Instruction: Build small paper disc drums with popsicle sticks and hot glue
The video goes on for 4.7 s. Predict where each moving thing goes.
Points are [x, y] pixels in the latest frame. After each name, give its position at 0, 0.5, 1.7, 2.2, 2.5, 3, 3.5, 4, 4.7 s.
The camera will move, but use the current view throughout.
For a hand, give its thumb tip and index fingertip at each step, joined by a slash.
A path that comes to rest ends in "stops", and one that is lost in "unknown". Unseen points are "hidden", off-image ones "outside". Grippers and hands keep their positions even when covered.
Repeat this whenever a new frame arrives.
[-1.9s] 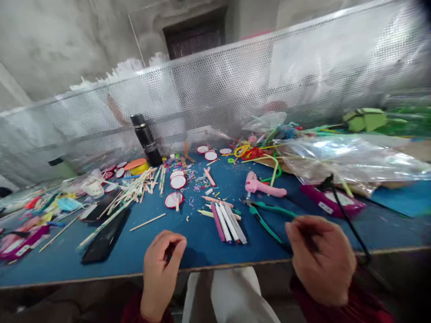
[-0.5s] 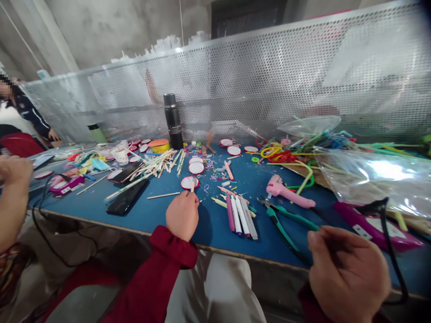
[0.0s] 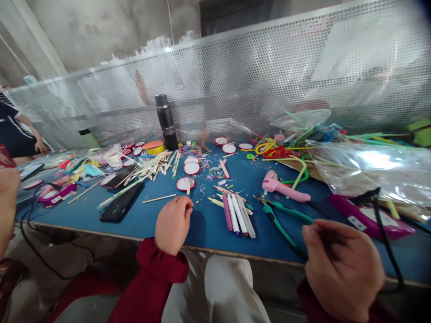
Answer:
wooden popsicle stick with purple tip: [189, 186] [189, 186] [219, 222] [188, 200] [187, 199] [193, 195] [202, 184] [200, 187] [199, 190]
pink hot glue gun: [279, 186] [279, 186] [279, 186] [279, 186] [279, 186] [277, 184] [275, 184] [313, 210] [232, 215]
left hand: [188, 209]/[192, 210] [186, 188]/[180, 197] [217, 242]/[218, 240] [191, 206]/[191, 211] [191, 206]/[189, 207] [196, 195]/[196, 199] [205, 187]/[205, 191] [205, 190]/[202, 185] [200, 189]/[200, 187]
right hand: [303, 226]/[314, 222] [300, 225]/[310, 221] [222, 240]/[220, 248] unknown

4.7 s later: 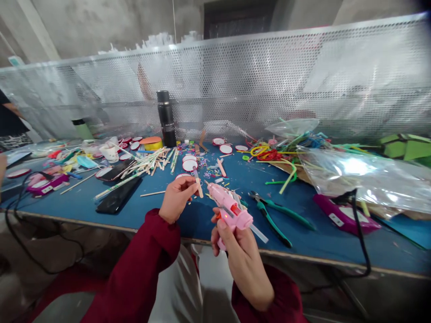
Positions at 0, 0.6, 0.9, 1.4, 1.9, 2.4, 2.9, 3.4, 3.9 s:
wooden popsicle stick with purple tip: [199, 185] [197, 185] [197, 189] [197, 191] [197, 195] [201, 194] stops
pink hot glue gun: [229, 208] [228, 207] [230, 207] [230, 208] [226, 213] [231, 214] stops
right hand: [220, 217]/[210, 217] [221, 217]/[211, 217] [225, 216]/[211, 217] [225, 217]/[212, 217] [222, 220]/[211, 221] [228, 222]/[216, 225] [229, 224]/[218, 227] [230, 224]/[218, 229] [229, 228]/[218, 233]

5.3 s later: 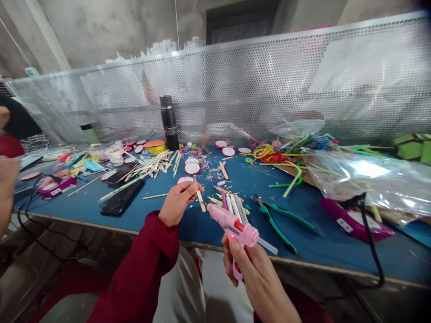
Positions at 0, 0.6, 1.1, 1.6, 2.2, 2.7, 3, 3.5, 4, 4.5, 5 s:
wooden popsicle stick with purple tip: [200, 198] [199, 197] [199, 197] [199, 197] [199, 197] [199, 197] [200, 196] [200, 196] [202, 198] [204, 206] [207, 228]
pink hot glue gun: [233, 227] [232, 228] [231, 225] [233, 233] [235, 233] [263, 233] [289, 218] [291, 210] [291, 210] [304, 212] [304, 212]
left hand: [199, 183]/[203, 191] [199, 183]/[202, 191] [199, 183]/[202, 191] [197, 182]/[201, 190] [196, 182]/[200, 189] [197, 182]/[200, 188] [197, 183]/[200, 186] [197, 183]/[200, 187] [198, 183]/[202, 189] [203, 189]/[205, 196] [212, 211]/[213, 221]
right hand: [231, 239]/[228, 263] [231, 241]/[228, 265] [228, 236]/[225, 260] [231, 245]/[230, 270] [232, 247]/[233, 275] [257, 247]/[248, 233] [305, 233]/[294, 216] [309, 223]/[300, 208] [313, 224]/[299, 206] [263, 206]/[249, 200] [213, 204]/[205, 202]

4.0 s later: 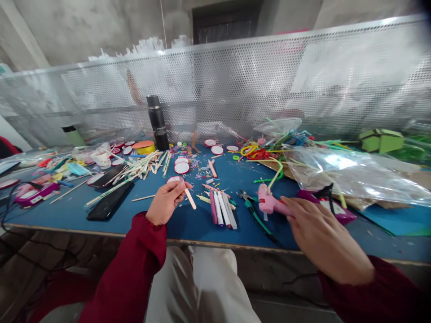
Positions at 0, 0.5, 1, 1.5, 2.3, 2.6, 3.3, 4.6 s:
wooden popsicle stick with purple tip: [189, 196] [191, 204] [193, 225] [195, 233] [213, 212] [213, 211] [217, 199] [212, 208]
white paper disc with red rim: [175, 181] [175, 181] [175, 181] [175, 181] [176, 181] [175, 179] [187, 208] [211, 231]
left hand: [185, 182]/[189, 187] [189, 187]/[193, 194] [196, 208]/[199, 217] [198, 214]/[203, 222] [182, 187]/[173, 179] [178, 191]/[172, 173] [187, 194]/[184, 191] [209, 213]/[201, 215]
right hand: [290, 214]/[279, 198] [242, 200]/[231, 196] [198, 201]/[190, 200] [200, 210]/[202, 217] [221, 196]/[223, 198] [222, 193]/[222, 195] [225, 181]/[226, 182] [214, 197]/[214, 200]

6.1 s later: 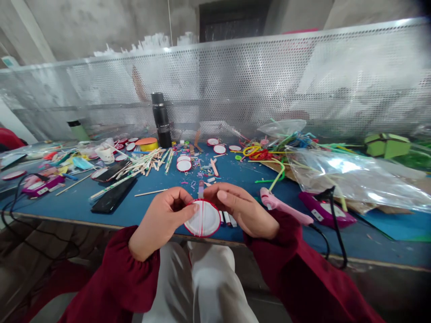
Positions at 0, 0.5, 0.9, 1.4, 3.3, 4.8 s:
wooden popsicle stick with purple tip: [201, 197] [197, 195] [196, 194] [188, 212] [134, 164] [172, 187]
white paper disc with red rim: [202, 218] [198, 212] [198, 209] [191, 231] [137, 167] [174, 191]
thin wooden dowel: [151, 192] [151, 192] [151, 192] [151, 192] hidden [189, 185]
left hand: [201, 205]/[191, 207] [195, 201]/[190, 201] [196, 205]/[195, 203] [191, 224]/[188, 221] [136, 168]/[138, 163] [175, 191]/[172, 185]
right hand: [215, 193]/[205, 195] [199, 208]/[201, 210] [201, 206]/[201, 208] [196, 228]/[194, 230] unknown

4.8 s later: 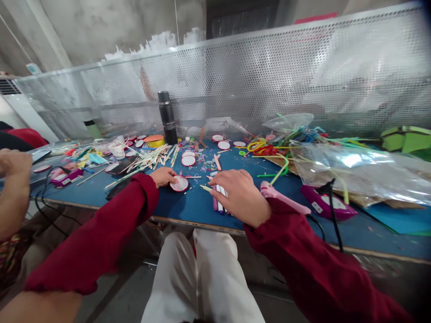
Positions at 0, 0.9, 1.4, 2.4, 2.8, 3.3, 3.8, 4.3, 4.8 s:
pink hot glue gun: [278, 196] [278, 196] [278, 197] [322, 196] [248, 216] [239, 225] stops
left hand: [180, 184]/[177, 179] [192, 188]/[191, 186] [190, 187]/[190, 188] [196, 197]/[195, 196] [196, 194]/[193, 190] [191, 193]/[190, 192] [194, 193]/[192, 191] [196, 195]/[193, 190] [198, 195]/[194, 191]
right hand: [211, 190]/[210, 186] [240, 222]/[237, 217] [295, 204]/[289, 191] [297, 213]/[295, 198] [249, 233]/[236, 221] [244, 233]/[224, 228] [243, 240]/[227, 234] [239, 238]/[227, 233] [239, 237]/[227, 229]

